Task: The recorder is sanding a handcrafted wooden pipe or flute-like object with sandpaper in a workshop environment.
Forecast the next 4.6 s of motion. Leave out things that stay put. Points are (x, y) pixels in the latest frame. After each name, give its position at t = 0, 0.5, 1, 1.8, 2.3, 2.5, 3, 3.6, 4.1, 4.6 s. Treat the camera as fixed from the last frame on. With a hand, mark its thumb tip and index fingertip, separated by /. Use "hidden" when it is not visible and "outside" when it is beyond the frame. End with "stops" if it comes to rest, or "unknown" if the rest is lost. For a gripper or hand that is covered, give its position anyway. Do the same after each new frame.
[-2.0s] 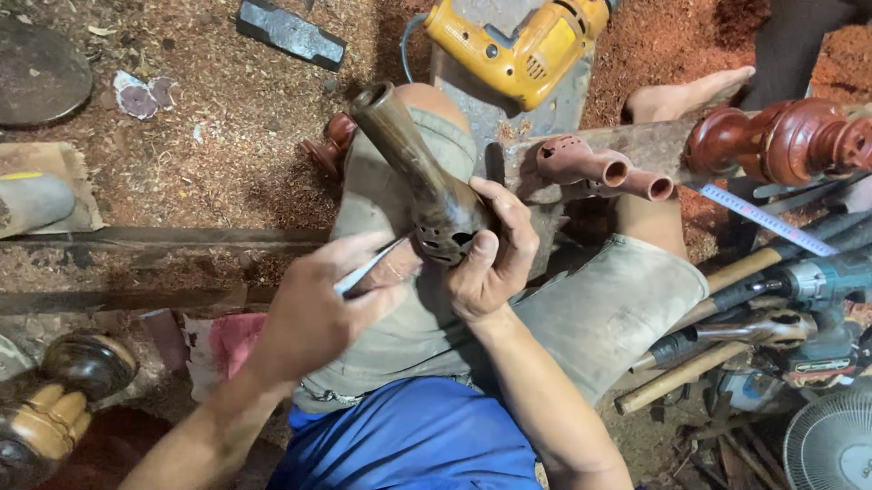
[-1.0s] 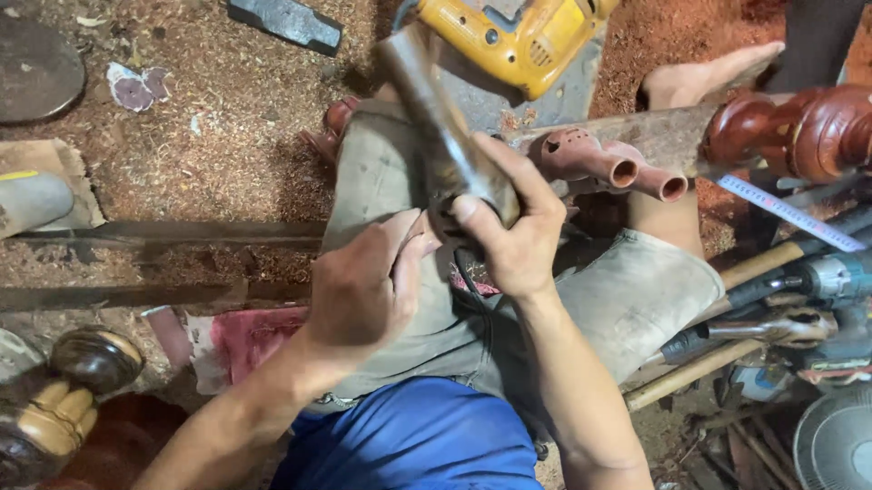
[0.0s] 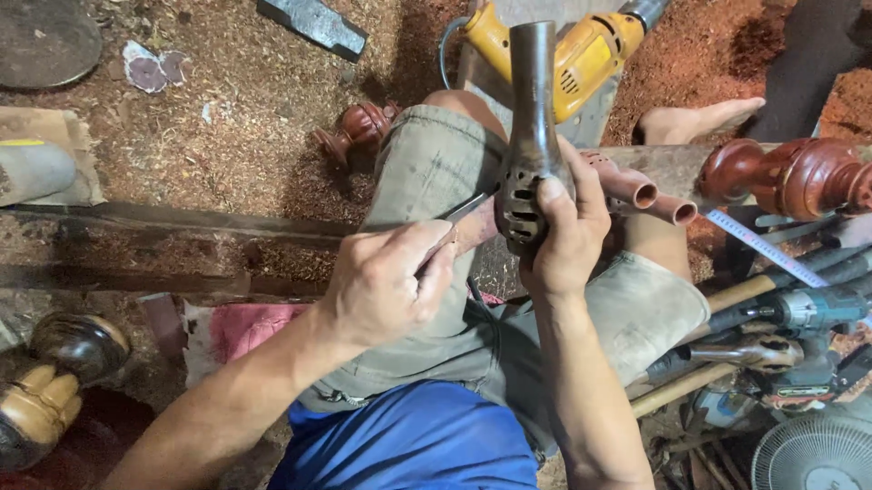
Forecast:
carved dark wooden pipe: (531, 152) (501, 159) (629, 155) (602, 188) (595, 225) (578, 221) (580, 210) (550, 226) (542, 251) (544, 237)
folded red sandpaper with blue-white back: (467, 222) (441, 226) (367, 160) (408, 198) (388, 190) (384, 187) (488, 286) (489, 291) (489, 308) (492, 287)
left hand: (444, 244)/(443, 230) (454, 226)/(457, 210) (334, 208)/(335, 174) (370, 222)/(399, 188) (386, 185)/(379, 183) (382, 180)/(372, 187) (483, 298)/(455, 304) (486, 296)/(486, 288) (501, 328)/(494, 315) (511, 302)/(499, 293)
right hand: (548, 187)/(554, 140) (508, 209)/(534, 154) (657, 208)/(624, 135) (668, 216)/(584, 174) (656, 263)/(570, 208) (624, 246)/(550, 202) (646, 263)/(558, 191) (560, 288)/(571, 211) (586, 280)/(542, 221) (578, 270)/(552, 214)

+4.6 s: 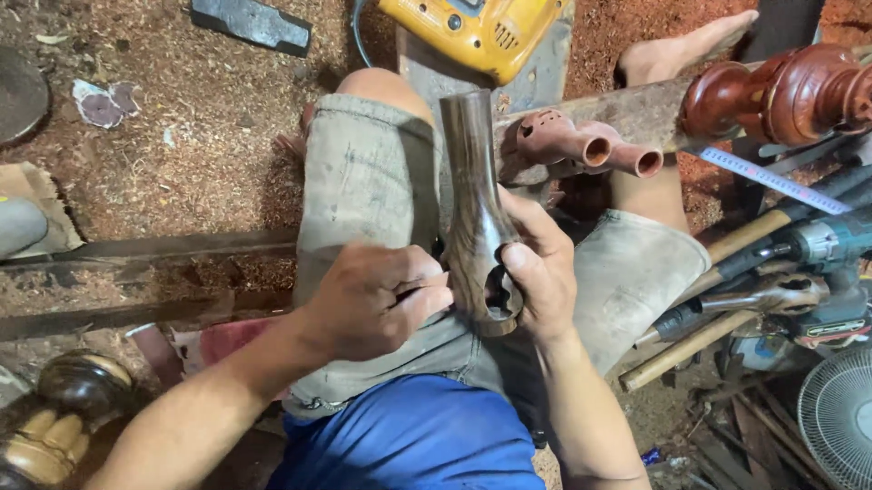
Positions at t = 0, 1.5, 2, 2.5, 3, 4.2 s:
carved dark wooden pipe: (477, 220) (450, 214) (599, 278) (613, 287) (605, 238) (500, 210)
folded red sandpaper with blue-white back: (425, 283) (383, 327) (293, 352) (241, 366) hidden hidden
left hand: (448, 297)/(434, 288) (367, 342)/(370, 344) (250, 312)/(245, 311) (259, 346)/(214, 296) (290, 287)/(255, 252) (314, 260)/(317, 242)
right hand: (511, 252)/(488, 192) (494, 230)/(470, 190) (655, 271)/(634, 241) (665, 329)/(634, 284) (680, 221)/(639, 214) (571, 144)/(527, 169)

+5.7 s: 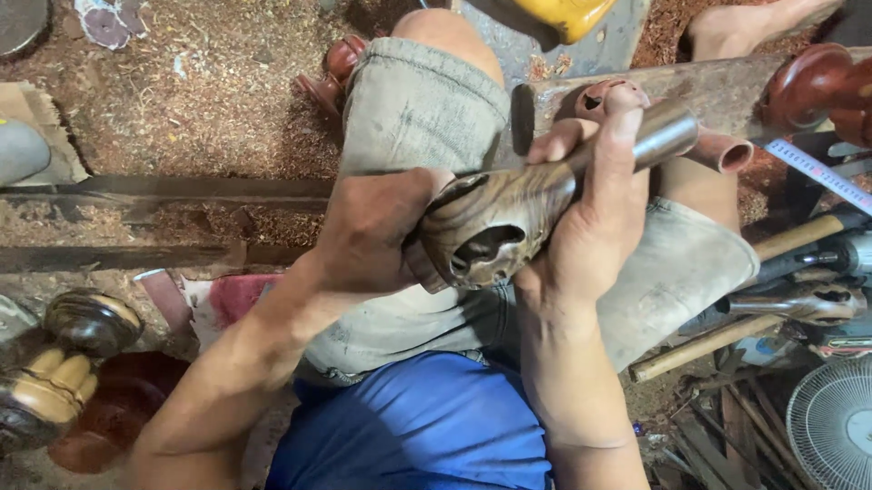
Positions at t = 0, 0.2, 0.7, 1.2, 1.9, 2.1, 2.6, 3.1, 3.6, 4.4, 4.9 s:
carved dark wooden pipe: (531, 204) (527, 201) (559, 207) (554, 209) (549, 238) (553, 237) (559, 234) (576, 206) (561, 213) (561, 206) (539, 196)
left hand: (468, 243)/(449, 204) (477, 239)/(447, 197) (487, 240)/(482, 197) (484, 232)/(479, 228) (482, 254)/(459, 243) (493, 271)/(480, 243) (450, 234)/(478, 205) (441, 218)/(453, 217) (450, 241)/(459, 244) (438, 232)/(458, 254) (482, 229)/(440, 182)
right hand: (637, 122)/(605, 91) (639, 95)/(597, 105) (718, 143)/(673, 123) (713, 125)/(666, 133) (705, 176)/(661, 175) (697, 149)/(656, 137) (709, 164)/(665, 170) (744, 151)/(698, 154) (676, 145)/(654, 148) (708, 160)/(680, 141) (675, 152)/(685, 110)

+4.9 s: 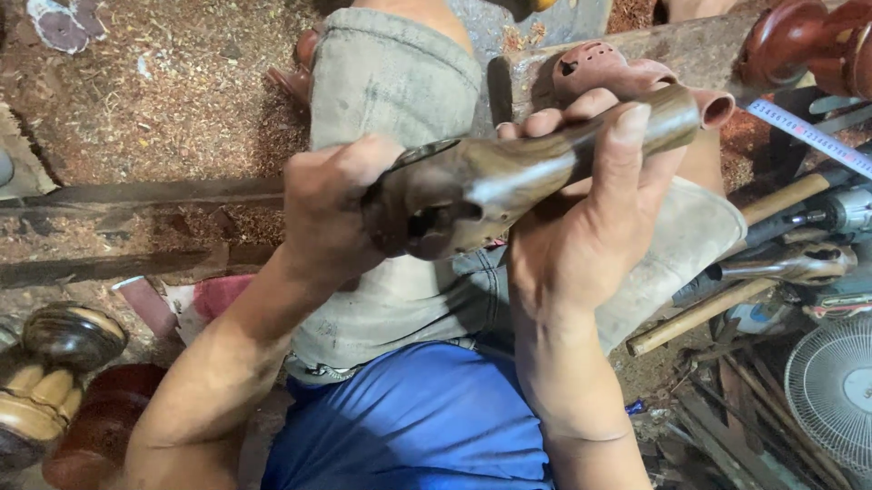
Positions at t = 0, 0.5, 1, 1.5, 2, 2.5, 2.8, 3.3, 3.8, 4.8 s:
carved dark wooden pipe: (511, 177) (505, 181) (514, 174) (557, 144) outside outside outside (353, 130) (520, 69) (515, 37)
folded red sandpaper with blue-white back: hidden hidden hidden hidden (181, 345) (243, 310) (185, 273) (537, 284) (695, 238) (644, 192)
left hand: (455, 215)/(407, 169) (432, 200)/(412, 205) (413, 206)/(406, 186) (387, 255)/(370, 176) outside outside outside (296, 82)/(354, 74) (498, 11)/(536, 14) outside
right hand: (644, 121)/(653, 77) (637, 101)/(605, 94) (641, 82)/(604, 84) (636, 14)/(609, 20) (204, 247)/(168, 236) (296, 286)/(299, 272) (359, 248)/(300, 221) (560, 268)/(582, 252) (657, 236)/(729, 249) (601, 203)/(662, 133)

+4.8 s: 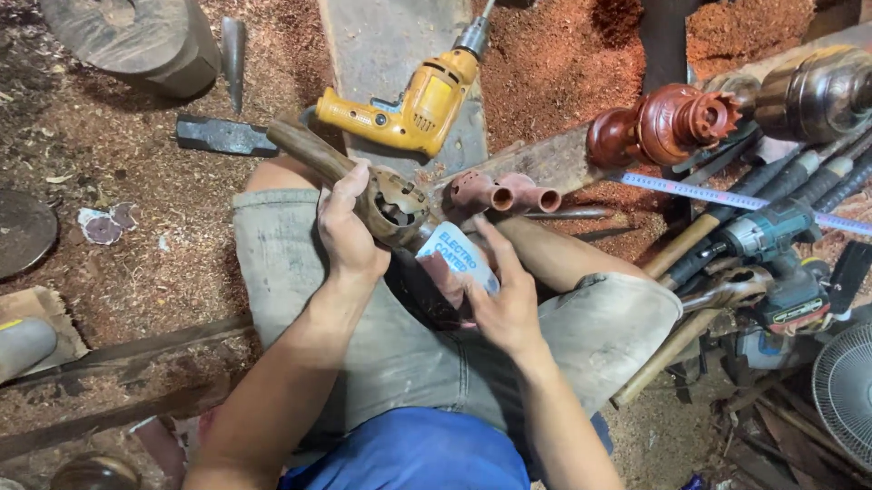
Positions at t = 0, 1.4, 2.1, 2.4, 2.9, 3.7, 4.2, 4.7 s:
carved dark wooden pipe: (365, 191) (383, 195) (385, 191) (377, 188) (378, 192) (392, 191) (392, 192) (389, 184)
folded red sandpaper with blue-white back: (456, 261) (463, 261) (455, 282) (453, 273) (440, 254) (451, 280) (447, 266) (457, 249)
left hand: (353, 173)/(365, 163) (365, 176)/(387, 175) (392, 175)/(372, 146) (376, 173)/(368, 151) (365, 161)/(380, 158) (381, 163)/(381, 145) (379, 168)/(381, 151) (386, 166)/(381, 149)
right hand: (468, 272)/(483, 219) (464, 255)/(468, 249) (449, 249)/(453, 241) (461, 254)/(466, 247) (446, 273)/(447, 247) (441, 279)/(458, 253) (439, 256)/(449, 252) (452, 239)/(468, 219)

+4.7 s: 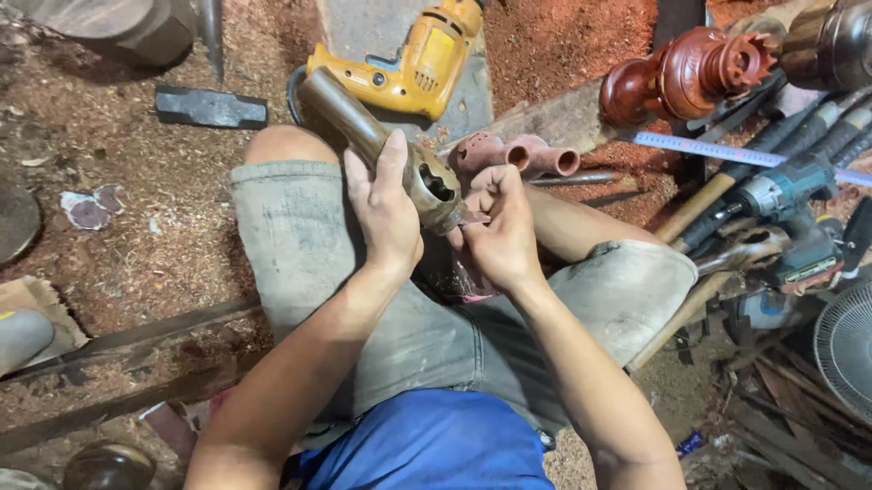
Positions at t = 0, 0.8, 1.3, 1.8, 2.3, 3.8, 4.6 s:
carved dark wooden pipe: (392, 157) (386, 170) (381, 166) (358, 185) (333, 217) (162, 200) (289, 338)
folded red sandpaper with blue-white back: (470, 225) (473, 242) (463, 215) hidden hidden (448, 365) hidden
left hand: (389, 137)/(382, 118) (375, 161)/(381, 132) (390, 172)/(387, 151) (368, 152)/(352, 150) (367, 204)/(341, 162) (90, 200)/(107, 155) (211, 260)/(285, 262)
right hand: (461, 214)/(478, 191) (464, 234)/(476, 208) (430, 216)/(447, 199) (433, 207)/(461, 173) (424, 241)/(425, 217) (459, 328)/(453, 312) (471, 272)/(478, 266)

